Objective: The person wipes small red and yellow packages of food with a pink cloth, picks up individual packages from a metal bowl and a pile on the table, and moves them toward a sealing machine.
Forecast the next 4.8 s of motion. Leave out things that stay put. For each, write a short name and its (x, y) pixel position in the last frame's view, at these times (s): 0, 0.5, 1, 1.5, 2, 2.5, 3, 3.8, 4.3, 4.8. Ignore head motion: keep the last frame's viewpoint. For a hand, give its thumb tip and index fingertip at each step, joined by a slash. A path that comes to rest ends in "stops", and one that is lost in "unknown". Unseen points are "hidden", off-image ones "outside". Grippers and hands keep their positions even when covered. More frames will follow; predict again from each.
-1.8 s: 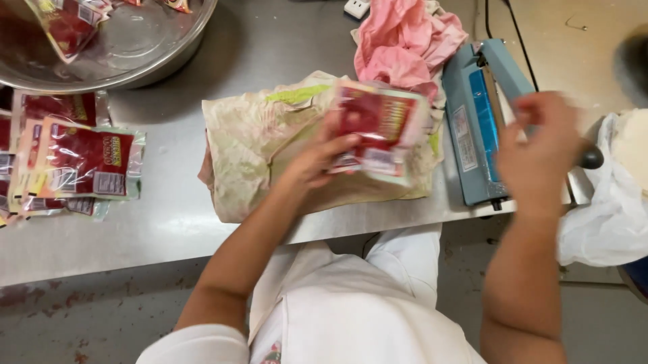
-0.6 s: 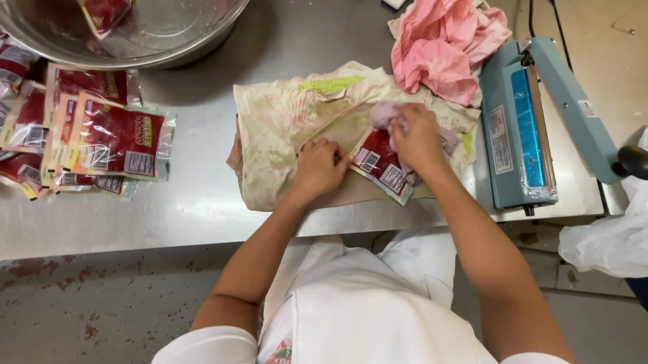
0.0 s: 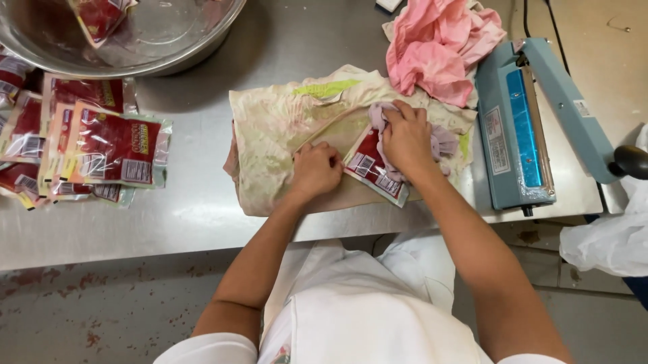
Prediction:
red and yellow food packet: (381, 162) (383, 158) (381, 160) (380, 157) (382, 153) (363, 137) stops
mauve wiping cloth: (409, 133) (434, 157) (406, 130) (438, 159) (423, 176) (424, 178) (442, 188) (441, 192) (436, 194) (442, 184)
left hand: (340, 164)/(337, 166) (340, 165)/(337, 168) (340, 164)/(337, 166) (340, 159)/(337, 163) (342, 154)/(337, 155) (377, 181)/(372, 170) (369, 174)/(368, 171) (384, 173)/(370, 180) (376, 174)/(367, 180) (378, 171)/(373, 171)
right hand: (386, 132)/(380, 114) (425, 163)/(427, 149) (376, 138)/(371, 124) (415, 173)/(420, 154) (402, 187)/(402, 170) (406, 198)/(401, 178) (404, 189)/(408, 169) (402, 190)/(407, 169) outside (418, 194)/(415, 171)

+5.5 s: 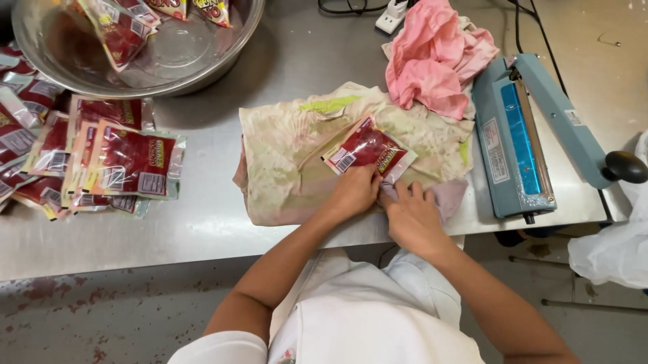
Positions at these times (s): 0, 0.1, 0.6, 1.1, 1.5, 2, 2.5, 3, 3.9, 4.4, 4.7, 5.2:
red and yellow food packet: (369, 152) (366, 155) (363, 159) (368, 154) (322, 179) (130, 135) stops
red and yellow food packet: (113, 30) (113, 30) (113, 30) (113, 30) (113, 30) (113, 30) (113, 20) (204, 66) (403, 168) (397, 172) stops
mauve wiping cloth: (427, 196) (426, 190) (431, 183) (425, 178) (432, 162) (429, 159) (433, 157) (458, 140) (464, 154) stops
left hand: (378, 179)/(374, 179) (377, 194)/(372, 188) (365, 201)/(368, 201) (368, 199)/(370, 200) (290, 146)/(288, 143) (119, 81)/(126, 80) (108, 10)/outside unknown
right hand: (396, 208)/(389, 201) (403, 202)/(392, 192) (411, 185)/(403, 171) (405, 184)/(394, 171) (426, 170)/(422, 142) (430, 169)/(421, 142) (432, 169)/(424, 141) (450, 154)/(443, 131) (417, 169)/(419, 166) (423, 174)/(419, 174) (425, 174)/(422, 173) (438, 177)/(441, 175)

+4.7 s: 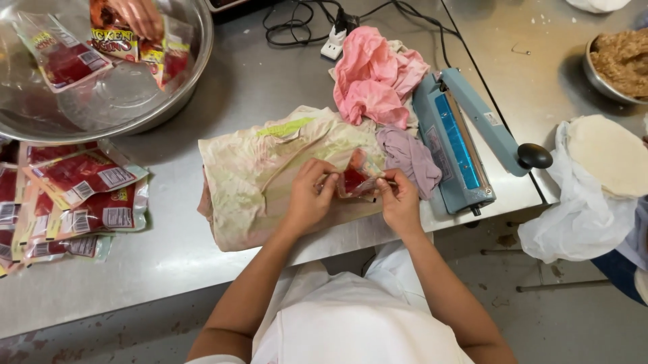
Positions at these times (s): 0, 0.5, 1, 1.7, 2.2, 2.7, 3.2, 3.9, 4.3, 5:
red and yellow food packet: (357, 178) (359, 181) (354, 180) (355, 165) (355, 168) (343, 174) (351, 176) (363, 180) (359, 180) (352, 180)
mauve wiping cloth: (409, 159) (409, 159) (409, 159) (409, 159) (396, 146) (372, 161) (339, 189) (418, 181) (343, 183) (391, 182)
left hand: (335, 175)/(337, 172) (322, 169)/(328, 171) (318, 167)/(323, 170) (317, 154)/(323, 158) (319, 161)/(322, 164) (329, 168)/(326, 168) (330, 178)/(330, 182) (338, 173)/(336, 177) (333, 180)/(335, 182) (329, 181)/(330, 181)
right hand: (382, 178)/(379, 177) (395, 179)/(397, 177) (392, 170)/(393, 168) (390, 158)/(389, 158) (404, 146)/(400, 127) (371, 174)/(383, 127) (343, 195)/(342, 173) (424, 177)/(425, 156) (347, 208)/(325, 131) (400, 174)/(386, 159)

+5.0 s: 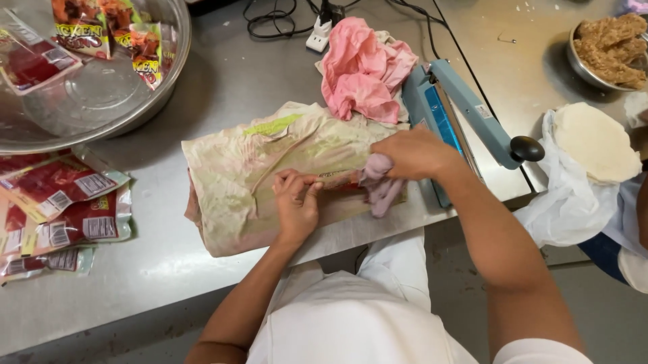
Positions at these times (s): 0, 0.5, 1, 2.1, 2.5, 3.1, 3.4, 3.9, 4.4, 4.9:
red and yellow food packet: (342, 182) (337, 183) (372, 180) (428, 134) (427, 137) (422, 141) stops
mauve wiping cloth: (382, 182) (353, 144) stops
left hand: (319, 184)/(319, 185) (315, 182)/(317, 184) (341, 181)/(369, 172) (424, 140)/(410, 128) (422, 140)/(411, 128) (418, 137)/(405, 127) (418, 137)/(406, 128) (419, 142)/(409, 130) (417, 139)/(409, 128) (415, 137)/(406, 129)
right hand: (390, 173)/(376, 159) (350, 193)/(354, 177) (397, 178)/(402, 179) (509, 124)/(520, 139) (502, 123)/(525, 87) (484, 162)/(489, 142) (486, 163)/(491, 144) (494, 156)/(499, 141) (492, 161)/(494, 147) (489, 163)/(492, 150)

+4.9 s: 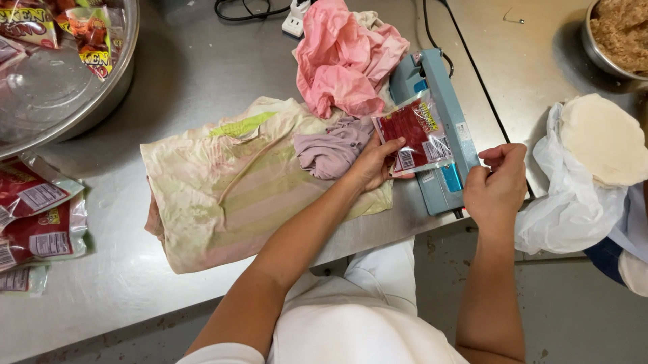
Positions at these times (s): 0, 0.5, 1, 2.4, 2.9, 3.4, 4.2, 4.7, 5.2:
red and yellow food packet: (413, 135) (415, 130) (343, 173) (320, 196) (315, 189) (303, 192) (308, 180) stops
mauve wiping cloth: (331, 148) (331, 148) (331, 148) (334, 160) (375, 183) (313, 164) (371, 171) (388, 196) (390, 198)
left hand: (406, 134)/(398, 123) (412, 134)/(403, 124) (318, 179)/(323, 156) (280, 216)/(281, 215) (271, 197)/(268, 198) (260, 196)/(259, 198) (260, 197)/(261, 199) (332, 219)/(326, 208) (327, 214)/(327, 209)
right hand: (485, 170)/(490, 157) (500, 156)/(517, 130) unknown

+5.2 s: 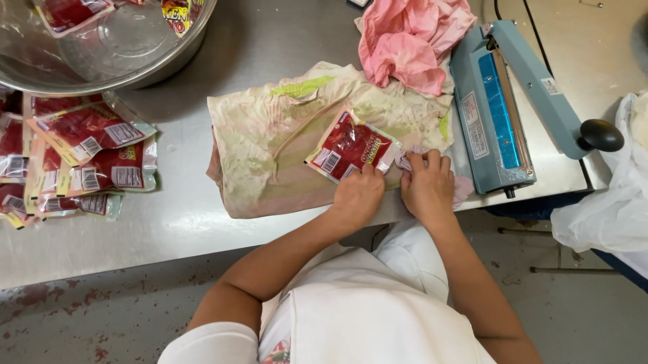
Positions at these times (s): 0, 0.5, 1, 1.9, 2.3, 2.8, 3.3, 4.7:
red and yellow food packet: (353, 149) (353, 152) (353, 149) (354, 150) (357, 155) (354, 156) (354, 136) (53, 125)
mauve wiping cloth: (435, 174) (438, 181) (430, 190) (432, 177) (422, 209) (423, 183) (375, 162) (402, 151)
left hand: (370, 184)/(371, 179) (364, 183)/(366, 181) (370, 174)/(365, 180) (360, 199)/(361, 199) (367, 197)/(363, 203) (366, 199)/(365, 201) (316, 167)/(310, 166) outside
right hand: (407, 179)/(411, 156) (414, 178)/(417, 153) (395, 186)/(387, 171) (403, 178)/(391, 165) (390, 207)/(374, 197) (398, 174)/(387, 159) (323, 171)/(319, 151) (387, 154)/(390, 134)

